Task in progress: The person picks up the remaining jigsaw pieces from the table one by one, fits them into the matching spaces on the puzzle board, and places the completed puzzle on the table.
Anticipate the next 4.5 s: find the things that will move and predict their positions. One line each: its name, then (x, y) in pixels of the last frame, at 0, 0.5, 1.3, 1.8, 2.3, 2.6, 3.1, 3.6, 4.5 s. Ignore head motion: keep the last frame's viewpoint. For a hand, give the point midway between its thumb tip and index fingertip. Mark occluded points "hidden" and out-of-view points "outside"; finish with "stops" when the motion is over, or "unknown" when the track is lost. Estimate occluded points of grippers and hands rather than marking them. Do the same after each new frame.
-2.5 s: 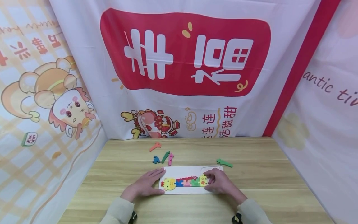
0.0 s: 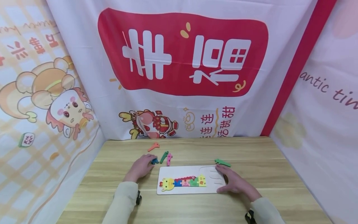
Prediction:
dark blue jigsaw piece: (155, 161) (154, 162) (159, 162) (163, 161) (166, 157) (164, 157) (167, 160) (167, 162) (167, 165)
left hand: (154, 161) (154, 162) (158, 163) (163, 162) (165, 157) (162, 154) (164, 157) (164, 159) (165, 161)

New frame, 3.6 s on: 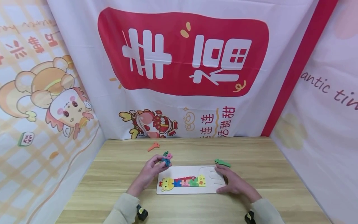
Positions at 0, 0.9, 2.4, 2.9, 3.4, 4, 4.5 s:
dark blue jigsaw piece: (167, 162) (167, 165) (179, 166) (194, 168) (201, 171) stops
left hand: (163, 159) (165, 161) (176, 161) (191, 163) (197, 165) stops

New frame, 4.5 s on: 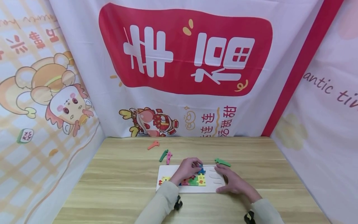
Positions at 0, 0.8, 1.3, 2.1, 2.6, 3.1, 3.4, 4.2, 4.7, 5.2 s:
left hand: (199, 166) (199, 168) (195, 166) (165, 174) (163, 180) (163, 181) (163, 179) (170, 158) (171, 159) (169, 152)

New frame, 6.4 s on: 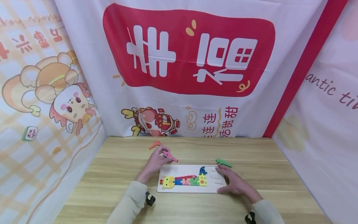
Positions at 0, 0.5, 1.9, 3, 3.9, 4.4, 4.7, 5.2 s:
white giraffe puzzle board: (191, 179) (191, 179) (187, 179) hidden (177, 177) stops
long pink jigsaw piece: (170, 156) (171, 156) (178, 162) (191, 176) (198, 182) stops
left hand: (169, 154) (168, 153) (177, 161) (189, 175) (196, 181) (194, 182) stops

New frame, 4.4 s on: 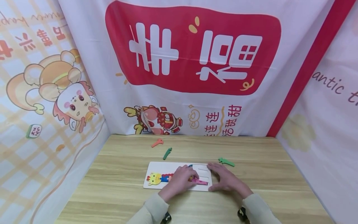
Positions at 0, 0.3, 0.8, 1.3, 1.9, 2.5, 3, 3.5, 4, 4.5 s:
left hand: (196, 181) (195, 181) (194, 180) (195, 180) (194, 180) (179, 174) (156, 176) unknown

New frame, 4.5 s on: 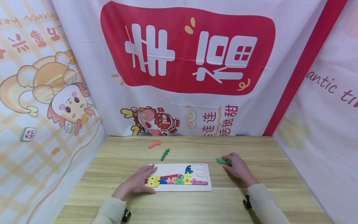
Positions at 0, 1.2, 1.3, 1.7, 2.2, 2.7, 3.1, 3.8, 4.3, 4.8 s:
long light green jigsaw piece: (224, 161) (219, 158) (219, 157) (219, 153) (220, 153) (222, 153) (220, 154) (204, 169) (198, 173) (198, 175)
right hand: (220, 161) (217, 155) (217, 154) (218, 151) (220, 150) (219, 155) (218, 156) (203, 169) (197, 172) (197, 174)

